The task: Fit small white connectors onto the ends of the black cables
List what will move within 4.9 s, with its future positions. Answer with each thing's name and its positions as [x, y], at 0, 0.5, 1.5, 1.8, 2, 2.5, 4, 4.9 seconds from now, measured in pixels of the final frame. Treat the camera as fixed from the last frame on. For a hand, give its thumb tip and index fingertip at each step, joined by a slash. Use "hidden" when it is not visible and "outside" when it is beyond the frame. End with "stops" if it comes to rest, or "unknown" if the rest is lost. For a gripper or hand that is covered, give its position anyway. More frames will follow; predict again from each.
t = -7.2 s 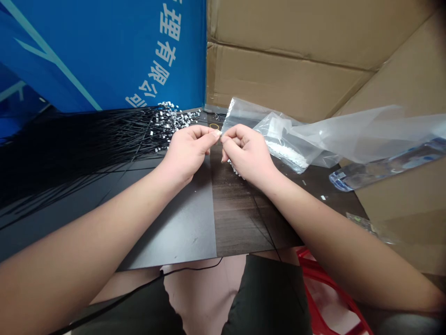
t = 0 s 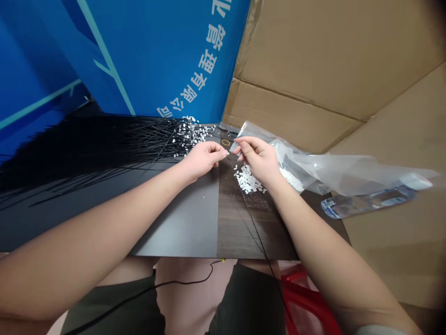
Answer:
thin black cable: [259, 237] [245, 215] [212, 234] [210, 238] [211, 239] [210, 239] [191, 225] [190, 221]
right hand: [239, 141]/[235, 145] [230, 158]/[229, 156] [237, 152]/[234, 152] [236, 154]/[233, 154] stops

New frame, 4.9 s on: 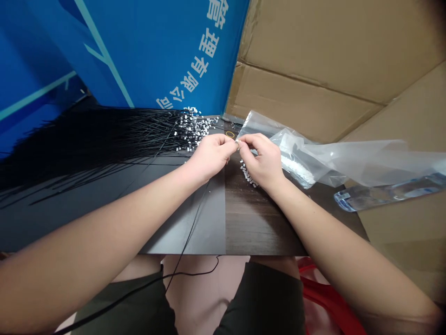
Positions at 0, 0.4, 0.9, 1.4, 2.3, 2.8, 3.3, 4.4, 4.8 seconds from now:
thin black cable: [196, 217] [196, 217] [196, 215] [196, 208] [195, 216] [108, 130] hidden hidden hidden
thin black cable: hidden hidden hidden hidden hidden hidden hidden [263, 45] [251, 122]
small white connector: [237, 142] [236, 141] [237, 144] [237, 149] [240, 164] [176, 98] hidden hidden hidden
small white connector: hidden hidden hidden hidden hidden hidden hidden [239, 160] [237, 144]
left hand: [238, 148]/[232, 155] [234, 145]/[231, 151] [235, 150]/[232, 154] [234, 154]/[232, 156] [243, 159]/[237, 165] [177, 103]/[173, 98] [226, 152]/[234, 153] [228, 160]/[237, 167] [232, 150]/[235, 151]
right hand: [242, 144]/[238, 148] [241, 144]/[236, 147] [241, 146]/[238, 149] [240, 150]/[240, 154] [254, 137]/[252, 141] unknown

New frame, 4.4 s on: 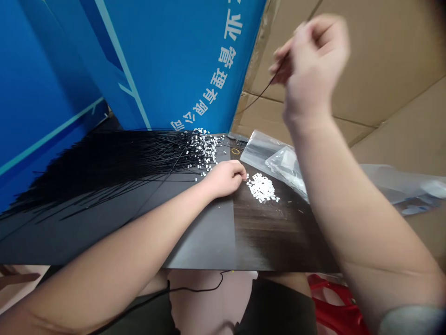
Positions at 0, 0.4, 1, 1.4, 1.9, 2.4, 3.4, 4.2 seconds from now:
thin black cable: [268, 86] [259, 146] [246, 237] [249, 245] [251, 247] [251, 245] [256, 248] [264, 229]
small white connector: [247, 177] [245, 162] [249, 163] [258, 182] [260, 179] [260, 178] [261, 176] [251, 180]
left hand: [236, 176]/[245, 183] [240, 168]/[243, 168] [253, 162]/[244, 169] [266, 185]/[253, 191] [265, 181]/[255, 189] [264, 181]/[255, 185] [270, 182]/[256, 182] [249, 181]/[249, 181]
right hand: [304, 25]/[307, 36] [324, 107]/[326, 114] [244, 169]/[245, 176] [260, 161]/[258, 159] [263, 165]/[258, 165] [265, 163]/[262, 163] [267, 172]/[261, 177] [288, 151]/[284, 154]

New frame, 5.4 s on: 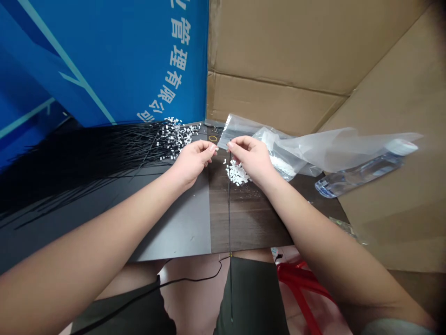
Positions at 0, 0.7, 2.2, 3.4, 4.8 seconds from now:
left hand: [219, 147]/[215, 153] [223, 147]/[223, 147] [226, 148]/[221, 156] [220, 148]/[216, 151] [220, 152]/[217, 157]
right hand: [227, 144]/[230, 148] [219, 145]/[224, 151] [224, 150]/[225, 154] [223, 152]/[222, 154] [224, 152]/[222, 157]

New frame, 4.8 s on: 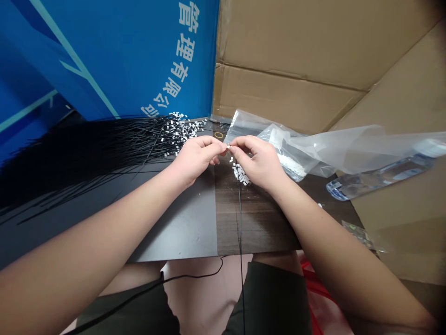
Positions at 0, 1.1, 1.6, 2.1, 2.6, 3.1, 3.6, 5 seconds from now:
thin black cable: [240, 237] [242, 234] [246, 234] [246, 233] [247, 231] [253, 225] [254, 224] hidden
right hand: [232, 150]/[230, 154] [226, 149]/[229, 152] [223, 154]/[226, 157] [224, 152]/[227, 157] [224, 153]/[226, 156] [224, 154]/[228, 156] [227, 152]/[231, 155] [226, 145]/[230, 149]

